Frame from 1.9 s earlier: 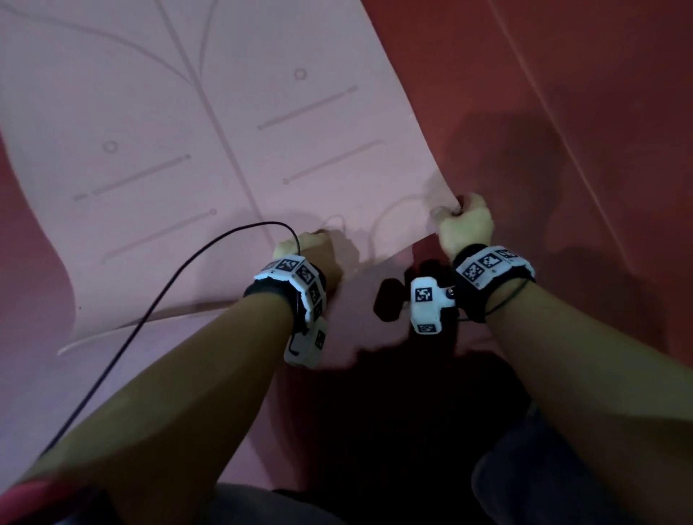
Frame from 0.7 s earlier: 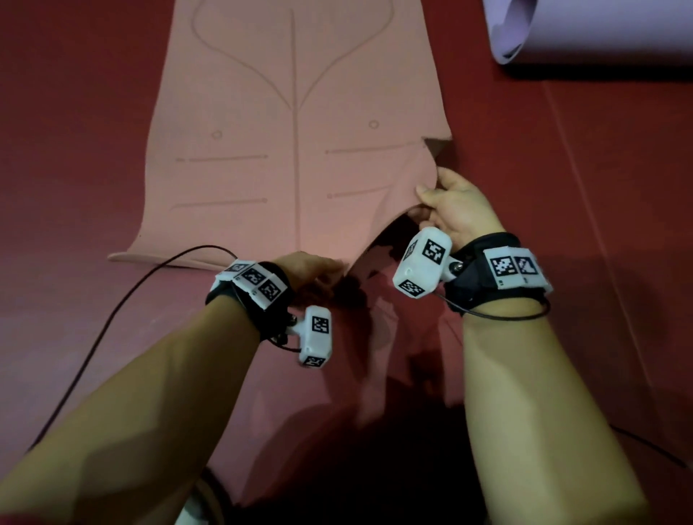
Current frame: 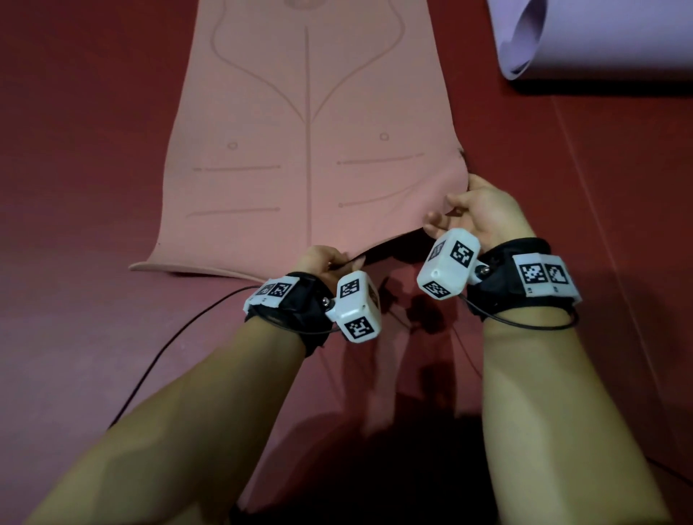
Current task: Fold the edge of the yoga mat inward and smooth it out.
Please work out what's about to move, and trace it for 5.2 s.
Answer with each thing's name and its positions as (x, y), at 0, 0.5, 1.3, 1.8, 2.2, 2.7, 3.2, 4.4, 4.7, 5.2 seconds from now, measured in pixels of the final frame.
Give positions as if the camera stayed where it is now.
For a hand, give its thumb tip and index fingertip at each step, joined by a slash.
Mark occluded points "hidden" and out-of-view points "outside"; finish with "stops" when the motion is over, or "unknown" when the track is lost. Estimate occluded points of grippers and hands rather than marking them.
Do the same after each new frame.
pink yoga mat: (309, 130) (309, 137) (312, 138) (315, 138) (314, 133) (314, 148) (314, 154) (311, 166) (308, 167) (304, 171)
left hand: (348, 266)/(347, 259) (346, 255)/(343, 243) (349, 227)/(348, 215) (354, 215)/(352, 219) (342, 215)/(343, 213) (362, 253)/(360, 239) (353, 261)/(357, 214) (370, 308)/(369, 278) (353, 291)/(359, 278) (266, 286)/(264, 272)
right hand: (449, 204)/(441, 178) (442, 198)/(445, 199) (437, 189)/(426, 216) (431, 196)/(436, 211) (434, 201)/(451, 207) (435, 182)/(439, 202) (438, 209)/(451, 204) (450, 283)/(486, 256) (451, 287)/(452, 258) (418, 275)/(419, 247)

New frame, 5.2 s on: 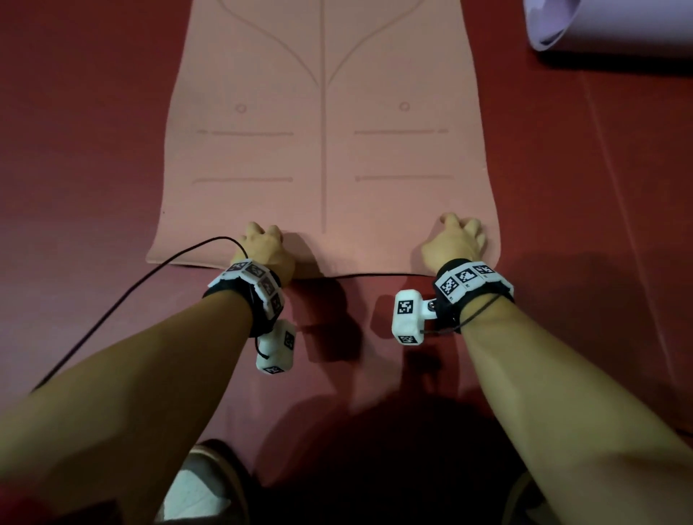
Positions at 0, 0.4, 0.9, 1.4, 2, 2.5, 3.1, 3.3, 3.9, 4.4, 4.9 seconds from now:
pink yoga mat: (324, 135) (321, 143) (321, 151) (316, 144) (312, 119) (315, 103) (321, 105) (320, 106) (321, 114) (321, 119) (325, 134)
left hand: (279, 258)/(277, 243) (237, 252)/(237, 247) (209, 266)/(187, 261) (195, 246)/(173, 243) (197, 203)/(185, 219) (242, 153)/(253, 182) (248, 181)/(251, 189) (252, 184)/(255, 192) (233, 186)/(230, 194) (234, 178)/(231, 191) (233, 221)/(193, 195)
right hand: (438, 251)/(438, 222) (331, 240)/(321, 226) (250, 278)/(255, 256) (264, 275)/(246, 237) (278, 222)/(256, 207) (306, 203)/(262, 168) (326, 215)/(289, 183) (329, 220)/(292, 188) (316, 231)/(287, 205) (325, 222)/(304, 192) (301, 266)/(296, 239)

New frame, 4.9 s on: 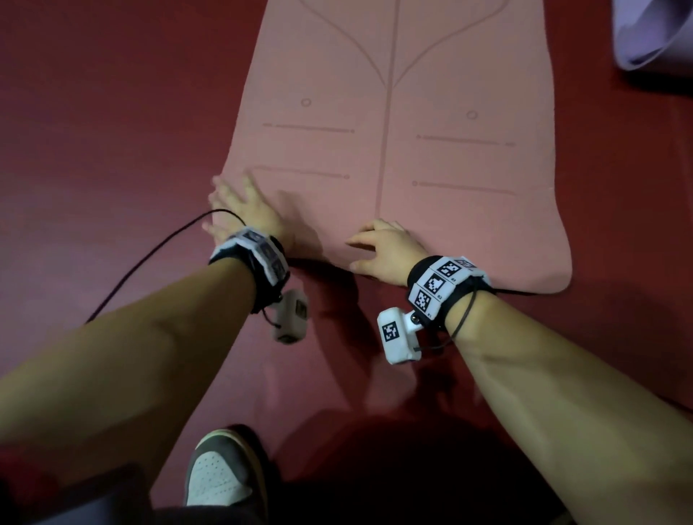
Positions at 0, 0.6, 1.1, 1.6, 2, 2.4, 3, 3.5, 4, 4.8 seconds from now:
pink yoga mat: (392, 135) (389, 141) (395, 130) (395, 128) (393, 132) (393, 132) (391, 144) (391, 147) (391, 141) (386, 159)
left hand: (287, 212)/(252, 182) (355, 271)/(378, 226) (368, 233)/(373, 203) (370, 227)/(380, 195) (386, 237)/(377, 195) (366, 205)/(359, 204) (390, 240)/(367, 232) (379, 265)/(355, 243) (362, 269)/(333, 245) (341, 247)/(326, 244)
right hand: (348, 265)/(346, 237) (409, 283)/(391, 227) (400, 232)/(393, 214) (395, 248)/(407, 212) (418, 216)/(418, 216) (418, 210)/(418, 210) (411, 278)/(424, 255) (443, 273)/(465, 266) (456, 288)/(468, 272) (402, 256)/(394, 251)

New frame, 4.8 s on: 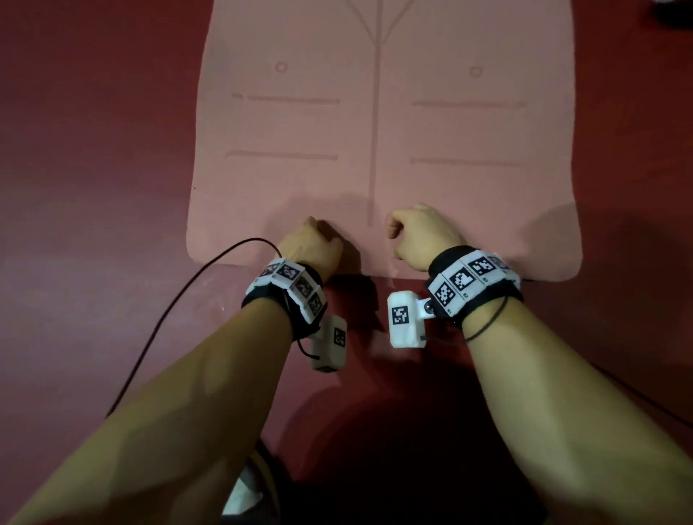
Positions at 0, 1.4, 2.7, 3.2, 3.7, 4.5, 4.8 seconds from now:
pink yoga mat: (379, 135) outside stops

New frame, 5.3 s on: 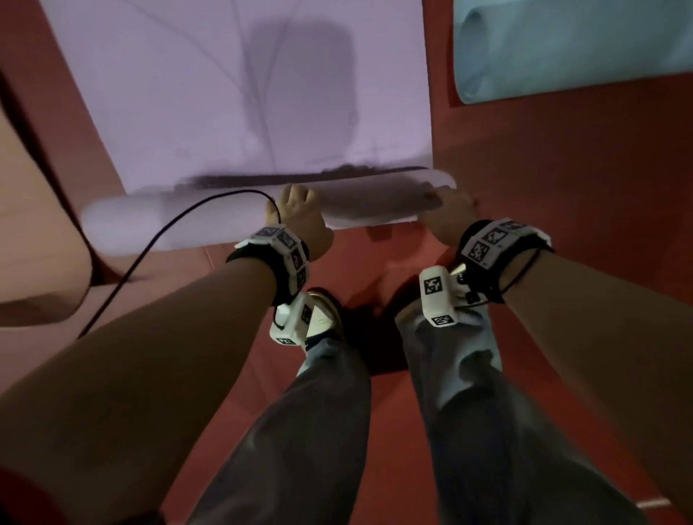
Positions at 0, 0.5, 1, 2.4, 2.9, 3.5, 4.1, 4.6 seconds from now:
purple yoga mat: (260, 114) (269, 151) (277, 180) (263, 111) (260, 106) (258, 99) (260, 103) (257, 110)
left hand: (320, 227)/(314, 198) (326, 285)/(320, 247) (333, 316)/(333, 290) (319, 290)/(324, 281) (348, 286)/(327, 279) (349, 278)/(329, 270) (368, 269)/(348, 234) (349, 256)/(351, 237)
right hand: (427, 207)/(425, 189) (417, 272)/(408, 230) (417, 298)/(411, 273) (412, 268)/(411, 270) (378, 276)/(372, 268) (364, 260)/(359, 256) (377, 261)/(374, 254) (421, 252)/(443, 253)

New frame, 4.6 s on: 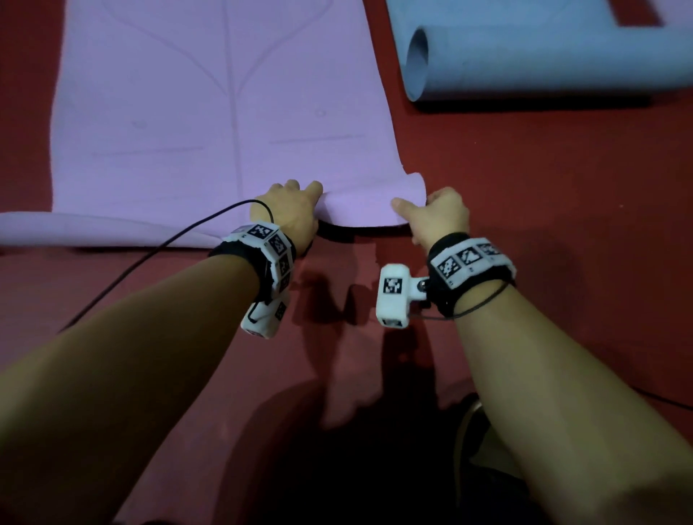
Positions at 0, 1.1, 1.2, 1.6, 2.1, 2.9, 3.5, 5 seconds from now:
purple yoga mat: (230, 121) (223, 124) (224, 123) (224, 124) (227, 129) (227, 132) (225, 130) (230, 152)
left hand: (306, 214)/(310, 193) (292, 233)/(267, 241) (285, 230)/(263, 257) (262, 256)/(255, 275) (263, 229)/(265, 256) (271, 204)/(275, 219) (274, 207)/(277, 224) (240, 265)/(232, 267)
right hand: (395, 199)/(421, 207) (334, 153)/(326, 177) (330, 151)/(318, 174) (340, 165)/(333, 183) (338, 155)/(325, 180) (354, 155)/(346, 174) (351, 159)/(341, 178) (331, 240)/(341, 218)

